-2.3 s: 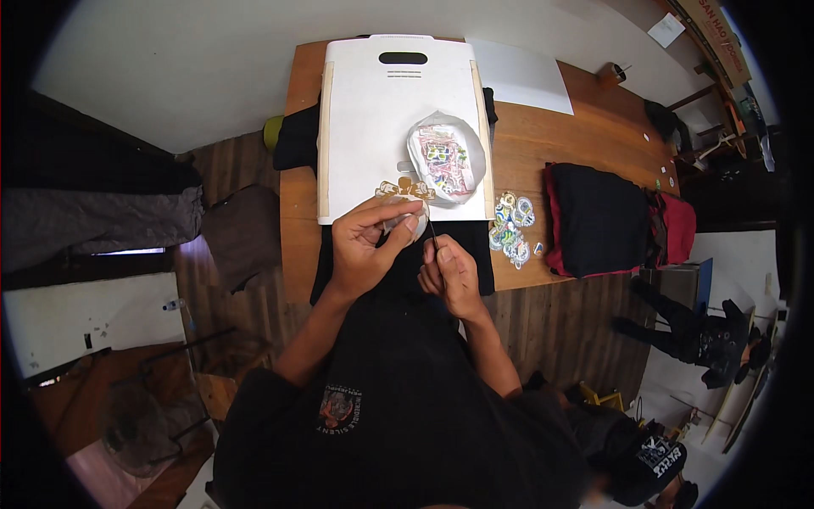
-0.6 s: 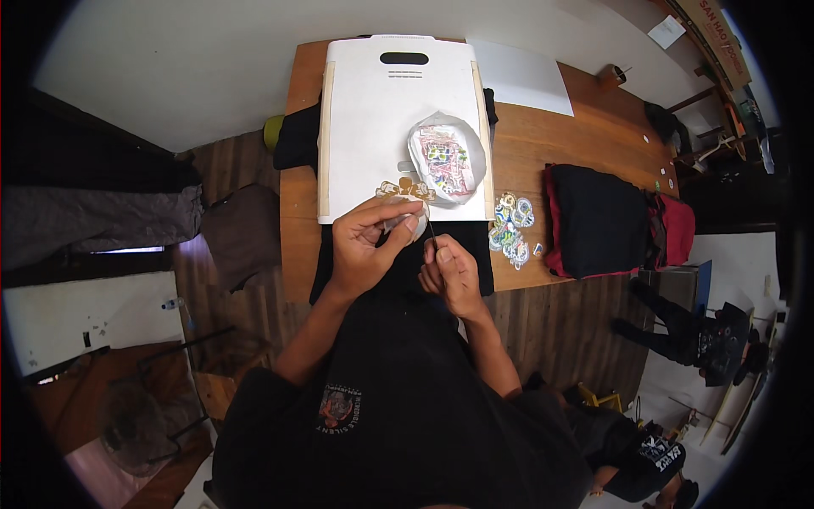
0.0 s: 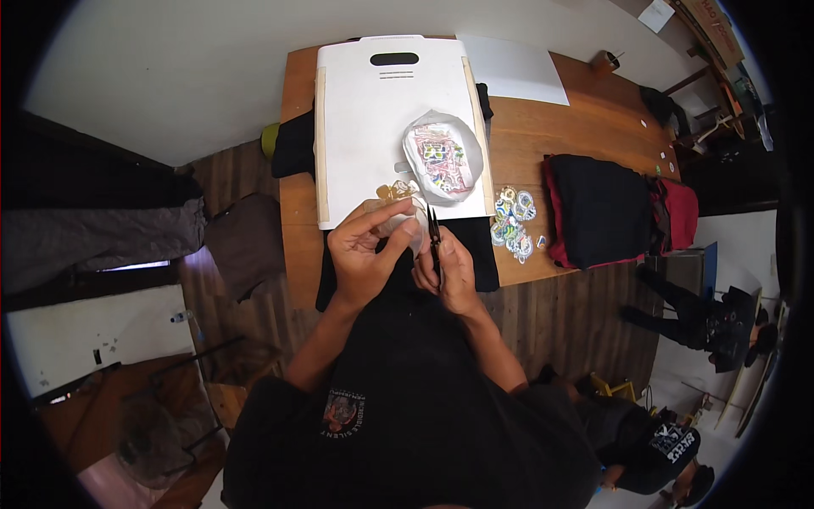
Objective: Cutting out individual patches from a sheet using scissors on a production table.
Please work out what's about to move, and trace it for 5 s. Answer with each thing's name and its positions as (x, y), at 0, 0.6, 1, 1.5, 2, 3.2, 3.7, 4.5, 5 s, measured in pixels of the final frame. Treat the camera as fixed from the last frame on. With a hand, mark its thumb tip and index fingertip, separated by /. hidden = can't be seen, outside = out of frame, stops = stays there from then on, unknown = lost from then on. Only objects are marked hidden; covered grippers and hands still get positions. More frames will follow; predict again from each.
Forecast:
gold patch on translucent white backing: (403, 207) (405, 212) (408, 213) (413, 218) (417, 227) stops
left hand: (405, 220)/(404, 197) (406, 220)/(403, 194) (408, 220)/(405, 194) (411, 222)/(410, 201) (416, 225)/(416, 209) (413, 223)/(415, 204) stops

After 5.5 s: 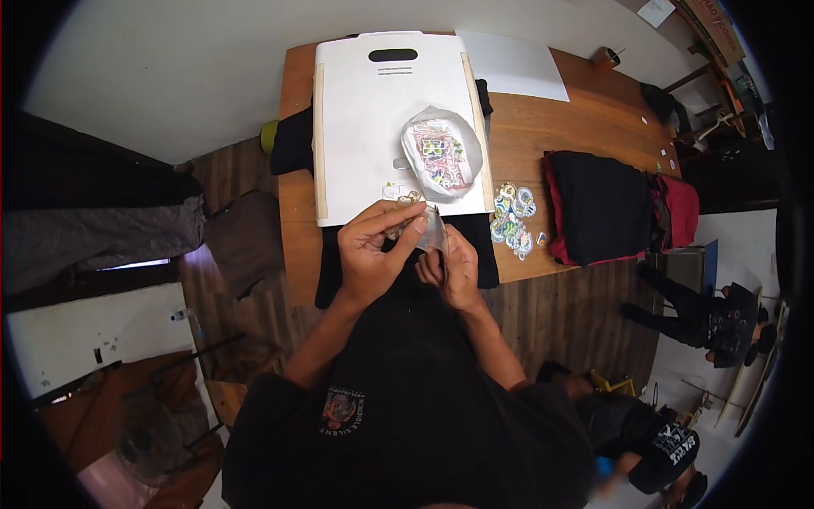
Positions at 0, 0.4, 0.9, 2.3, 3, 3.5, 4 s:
small black scissors: (441, 228) (441, 225) (443, 234) (473, 225) (467, 210) (474, 213) (473, 214)
gold patch on translucent white backing: (418, 223) (419, 223) (417, 220) (447, 212) (444, 196) stops
left hand: (415, 219)/(417, 197) (415, 220)/(416, 198) (411, 219)/(414, 196) (444, 215)/(440, 203) (442, 200)/(440, 179) (453, 207)/(448, 181) (451, 208)/(446, 183)
right hand: (447, 233)/(420, 243) (447, 233)/(419, 241) (449, 236)/(424, 248) (484, 235)/(465, 249) (481, 216)/(462, 234) stops

